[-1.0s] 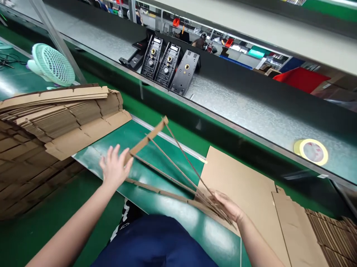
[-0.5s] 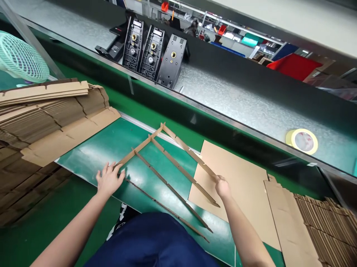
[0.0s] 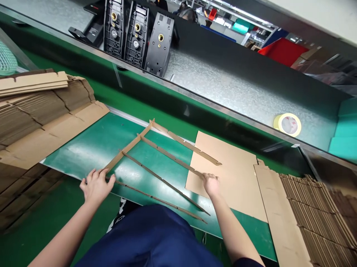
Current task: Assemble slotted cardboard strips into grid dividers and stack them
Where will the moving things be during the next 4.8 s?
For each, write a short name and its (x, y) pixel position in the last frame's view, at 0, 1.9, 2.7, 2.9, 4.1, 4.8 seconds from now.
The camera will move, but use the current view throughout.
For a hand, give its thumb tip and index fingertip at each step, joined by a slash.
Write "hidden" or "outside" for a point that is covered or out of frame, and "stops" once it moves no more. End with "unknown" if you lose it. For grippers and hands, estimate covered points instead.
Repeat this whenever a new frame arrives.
cardboard grid divider: (161, 171) (141, 160) (141, 160) (141, 160) (159, 163) (167, 165)
slotted cardboard strip: (31, 80) outside (62, 125) (90, 136) (223, 188) (219, 183)
left hand: (112, 175)/(109, 171) outside (82, 129)/(73, 130) unknown

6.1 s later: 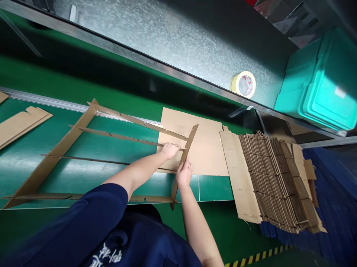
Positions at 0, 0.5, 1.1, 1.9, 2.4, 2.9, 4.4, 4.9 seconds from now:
slotted cardboard strip: (184, 158) (182, 152) (178, 148) (178, 150) (179, 151) (178, 151) (179, 149) (182, 146)
left hand: (175, 150)/(178, 150) (179, 134)/(183, 135) (182, 131)/(184, 131) (181, 149)/(182, 149) (180, 128)/(192, 123) (182, 129)/(192, 125) (182, 147)/(187, 145) (185, 133)/(189, 128)

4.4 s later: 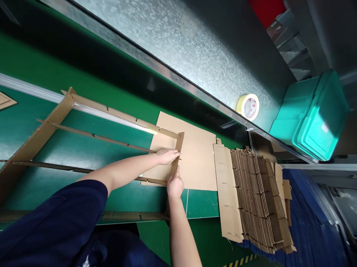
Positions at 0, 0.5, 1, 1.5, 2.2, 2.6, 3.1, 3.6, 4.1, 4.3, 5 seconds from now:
cardboard grid divider: (98, 154) (101, 152) (102, 153) (112, 160) (111, 173) (64, 181) (64, 181) (88, 164) (100, 162) (96, 161) (97, 162)
slotted cardboard strip: (175, 168) (177, 165) (177, 166) (181, 176) (164, 186) (117, 209) stops
slotted cardboard strip: (4, 101) (4, 101) (4, 101) (4, 101) (4, 101) outside outside (156, 214) (166, 163) (158, 157) (156, 161)
left hand: (175, 158)/(180, 156) (180, 143)/(185, 138) (175, 136)/(182, 136) (162, 154)/(167, 142) (121, 186)/(127, 170) outside outside (65, 198)/(70, 170) (72, 193)/(77, 169) (71, 194)/(76, 169) unknown
right hand: (175, 176)/(179, 167) (175, 175)/(179, 167) (175, 174)/(178, 166) (180, 180)/(184, 171) (167, 188)/(173, 176) (141, 207)/(151, 190) (72, 208)/(69, 187) (159, 200)/(161, 194) (156, 183)/(159, 182) (152, 177)/(157, 178) (149, 182)/(153, 183)

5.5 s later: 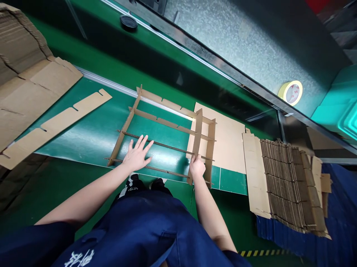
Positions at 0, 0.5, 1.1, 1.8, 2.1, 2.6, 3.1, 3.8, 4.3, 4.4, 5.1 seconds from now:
right hand: (195, 157)/(196, 159) (194, 156)/(195, 159) (198, 129)/(200, 126) (201, 131)/(204, 128) (200, 117)/(207, 114) (201, 117)/(203, 116) unknown

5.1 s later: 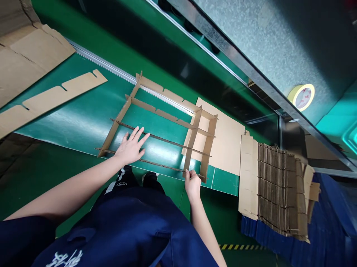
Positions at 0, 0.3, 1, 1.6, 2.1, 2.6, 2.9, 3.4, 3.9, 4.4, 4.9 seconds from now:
cardboard grid divider: (158, 129) (158, 128) (158, 127) (158, 124) (159, 125) (163, 127) (166, 130) (165, 131) (160, 132) (162, 130) (160, 128)
slotted cardboard strip: (45, 102) (45, 102) (45, 102) (45, 102) (45, 102) (45, 102) (45, 102) (41, 97) (164, 114) (184, 127) (176, 130)
right hand: (188, 169)/(187, 176) (189, 170)/(187, 175) (190, 168)/(188, 173) (190, 167)/(187, 173) (189, 170)/(188, 175) (186, 147)/(193, 140) (189, 145)/(195, 138) (182, 150)/(188, 142) (149, 154)/(152, 149) (174, 155)/(175, 154) (170, 152)/(171, 152)

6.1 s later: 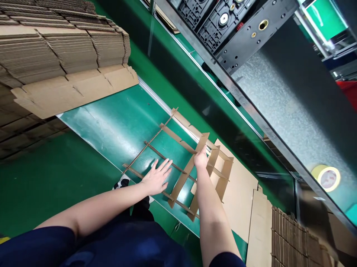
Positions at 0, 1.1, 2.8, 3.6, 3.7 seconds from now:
slotted cardboard strip: (210, 167) (210, 167) (205, 171) (203, 181) (203, 181)
slotted cardboard strip: (189, 169) hidden (177, 164) stops
slotted cardboard strip: hidden hidden (89, 89) (182, 161) (178, 159)
left hand: (169, 183)/(172, 169) (170, 183)/(172, 170) (85, 101)/(80, 87) (152, 160)/(157, 146) (152, 161)/(157, 147)

